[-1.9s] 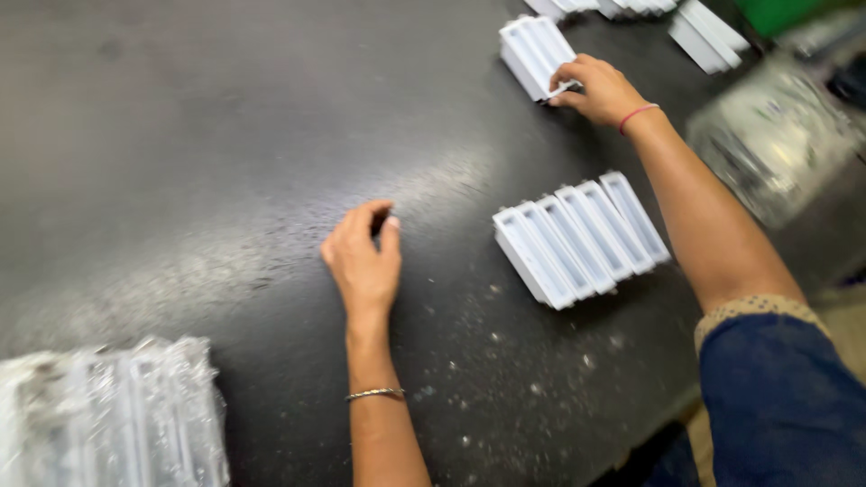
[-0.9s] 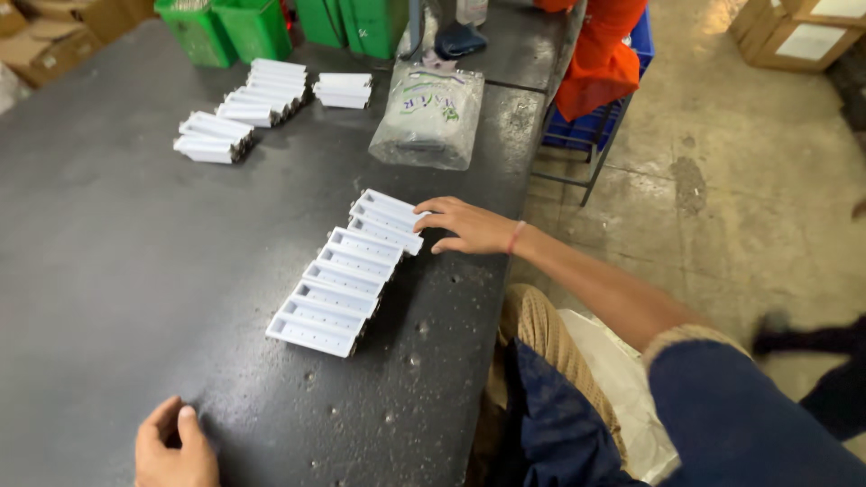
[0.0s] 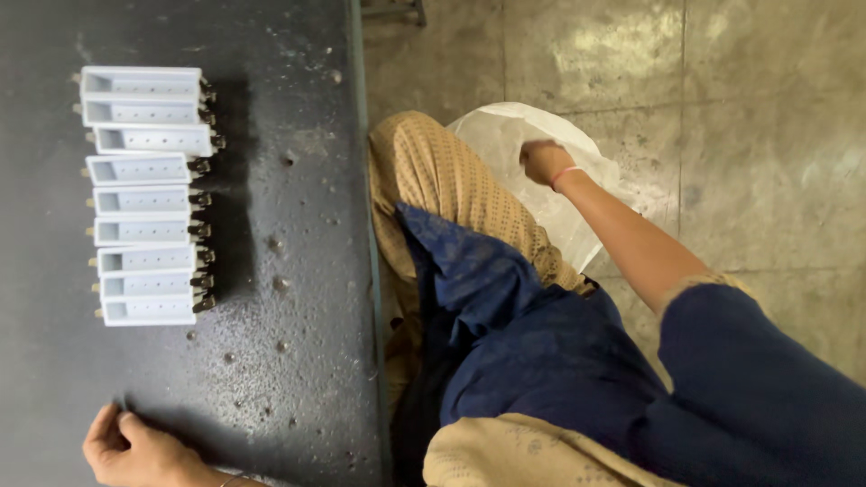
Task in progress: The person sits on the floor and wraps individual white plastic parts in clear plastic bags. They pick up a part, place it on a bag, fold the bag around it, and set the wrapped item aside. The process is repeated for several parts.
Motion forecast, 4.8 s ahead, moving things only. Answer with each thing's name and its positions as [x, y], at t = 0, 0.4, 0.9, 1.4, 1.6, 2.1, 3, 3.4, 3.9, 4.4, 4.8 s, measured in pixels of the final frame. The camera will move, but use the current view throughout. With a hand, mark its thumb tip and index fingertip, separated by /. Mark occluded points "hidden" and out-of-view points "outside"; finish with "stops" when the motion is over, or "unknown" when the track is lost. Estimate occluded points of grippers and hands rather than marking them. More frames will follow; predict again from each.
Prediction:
clear plastic bag: hidden hidden hidden hidden hidden hidden [267, 167] [163, 380] [155, 376] [190, 366] [226, 377]
large white sack: [541, 173] [541, 173] [541, 173] [541, 173] [541, 173] [540, 174] [506, 203] [474, 231] stops
left hand: [130, 422]/[114, 406] [125, 415]/[116, 409] [128, 416]/[120, 406] [129, 418]/[119, 410] [129, 418]/[116, 411] [129, 428]/[120, 417] [159, 385]/[118, 394] [114, 434]/[129, 414] [142, 419]/[150, 422] [152, 415]/[182, 415] [164, 416]/[178, 423]
right hand: [526, 162]/[523, 158] [474, 164]/[473, 154] [547, 115]/[544, 115] [466, 222]/[465, 218] [475, 189]/[482, 186] [521, 163]/[521, 158] [290, 133]/[248, 109] [166, 321]/[125, 316] [216, 340]/[197, 342] [227, 358]/[164, 312] [267, 358]/[198, 318]

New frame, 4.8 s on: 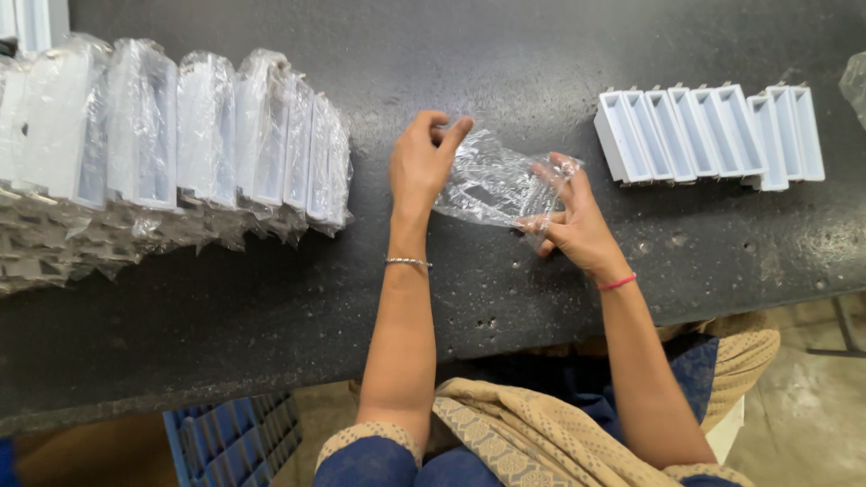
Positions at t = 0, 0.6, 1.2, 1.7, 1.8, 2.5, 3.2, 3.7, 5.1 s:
white rectangular plastic part: [622, 137] [622, 137] [622, 137] [619, 137] [602, 154] [561, 166] [505, 119] [494, 127] [466, 147]
clear plastic bag: [501, 180] [511, 175] [470, 125] [459, 116] [453, 114] [492, 127] [501, 125] [503, 124] [467, 143]
left hand: [469, 128]/[446, 133] [458, 136]/[451, 143] [500, 144]/[478, 99] [500, 154]/[502, 110] [498, 140]/[497, 107] [556, 158]/[554, 131] [564, 159]/[564, 133] [565, 155]/[566, 131] [468, 113]/[468, 105]
right hand: [530, 220]/[557, 157] [551, 222]/[585, 147] [506, 199]/[544, 125] [606, 177]/[621, 172] [595, 190]/[609, 186] [572, 181]/[562, 173] [546, 159]/[538, 163] [530, 196]/[531, 162] [507, 122]/[486, 100]

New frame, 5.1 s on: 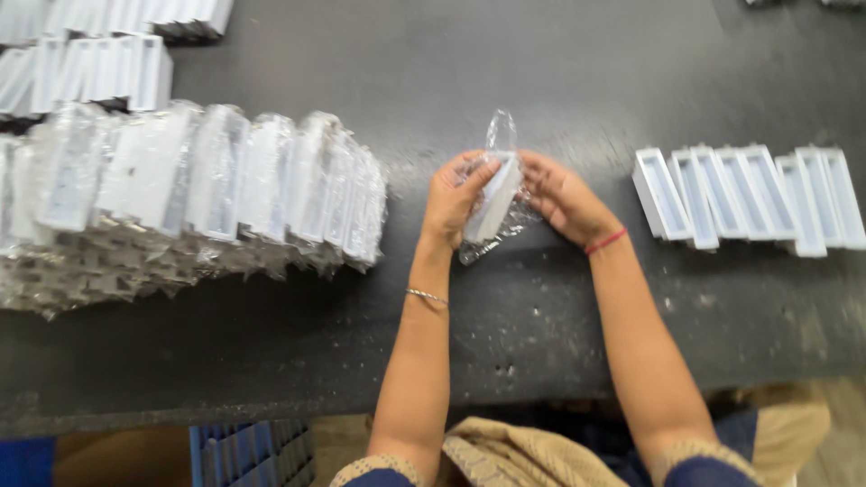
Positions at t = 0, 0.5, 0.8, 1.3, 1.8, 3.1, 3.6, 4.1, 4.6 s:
white rectangular plastic part: [492, 198] [532, 194] [535, 217] [548, 176] [517, 201] [501, 198] [511, 197] [520, 193] [524, 190]
clear plastic bag: [494, 193] [509, 187] [513, 221] [528, 161] [512, 193] [506, 193] [515, 190] [522, 186] [525, 185]
left hand: [496, 167]/[496, 160] [433, 143]/[440, 148] [482, 172]/[476, 154] [526, 198]/[511, 175] [503, 172]/[496, 160] [505, 178]/[497, 168] [518, 187]/[506, 169] [522, 192]/[526, 154] [516, 195]/[535, 171]
right hand: [533, 176]/[514, 155] [556, 164]/[539, 161] [541, 181]/[524, 182] [575, 150]/[553, 148] [537, 174]/[518, 167] [524, 190]/[523, 158] [535, 182]/[527, 158] [537, 173]/[523, 162] [532, 174]/[529, 164]

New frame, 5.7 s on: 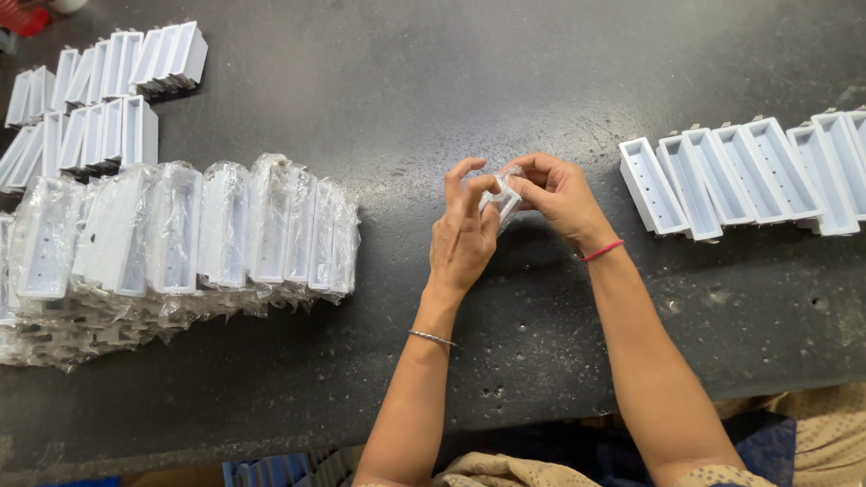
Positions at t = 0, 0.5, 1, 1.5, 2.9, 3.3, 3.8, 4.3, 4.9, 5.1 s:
white rectangular plastic part: [498, 202] [502, 203] [493, 208] [496, 207] [491, 187] [81, 129] [25, 239] hidden hidden hidden
clear plastic bag: [499, 198] [503, 200] [495, 205] [499, 205] [491, 185] [81, 129] [25, 239] hidden hidden hidden
left hand: [491, 204]/[492, 181] [492, 205]/[505, 174] [490, 206]/[501, 181] [493, 205]/[495, 176] [506, 213]/[471, 165] [137, 152]/[40, 124] [85, 236]/[22, 233] [470, 304]/[461, 259] [481, 287]/[465, 255] [484, 289]/[470, 259]
right hand: [512, 180]/[504, 172] [509, 184]/[501, 179] [519, 196]/[502, 179] [517, 187]/[507, 178] [517, 152]/[514, 144] [515, 159]/[509, 157] [518, 160]/[513, 162] [845, 370]/[825, 352] outside outside

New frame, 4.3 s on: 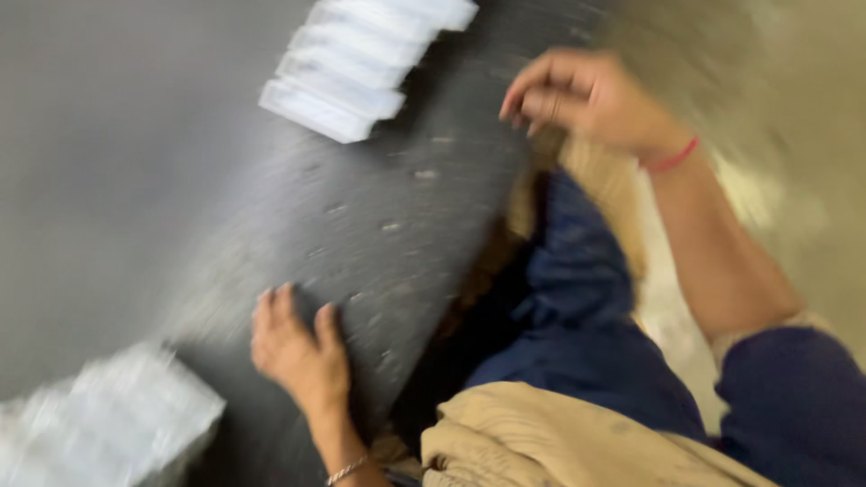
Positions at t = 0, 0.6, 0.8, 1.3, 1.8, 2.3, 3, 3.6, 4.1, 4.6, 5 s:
large white sack: hidden [649, 233] [649, 233] [649, 233] [649, 233] [642, 228] [635, 235] [635, 234] [635, 234] [642, 232] [673, 222]
left hand: [326, 309]/[279, 291] [318, 291]/[283, 283] [320, 291]/[288, 281] [318, 295]/[289, 284] [306, 300]/[279, 290] [309, 296]/[282, 287] [304, 301]/[275, 293] stops
right hand: [537, 111]/[522, 109] [632, 238]/[648, 203] [642, 212]/[649, 191] [584, 278]/[587, 278] [586, 228]/[587, 230] [589, 175]/[592, 176] [663, 226]/[666, 210] [570, 233]/[569, 231] [575, 218]/[577, 211] [728, 192]/[744, 177] [733, 181]/[754, 170]

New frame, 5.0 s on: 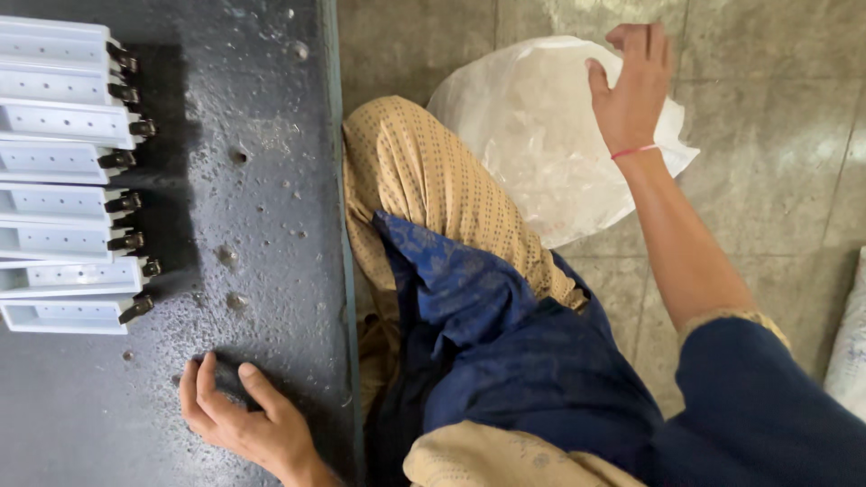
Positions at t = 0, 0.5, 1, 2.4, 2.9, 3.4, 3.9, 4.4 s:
large white sack: [555, 138] [555, 138] [558, 146] [552, 151] [544, 159] [506, 144] [524, 152] [528, 159]
left hand: [245, 366]/[213, 363] [247, 355]/[204, 353] [506, 168]/[521, 149] [500, 122]/[512, 84] [513, 140]/[542, 90] [498, 147]/[516, 86] [485, 144]/[482, 80] [501, 147]/[506, 118]
right hand: [590, 74]/[604, 53] [502, 197]/[497, 175] [475, 218]/[472, 204] [572, 135]/[560, 123] [519, 105]/[524, 101] [515, 188]/[515, 183] [469, 188]/[471, 181] [486, 172]/[492, 152]

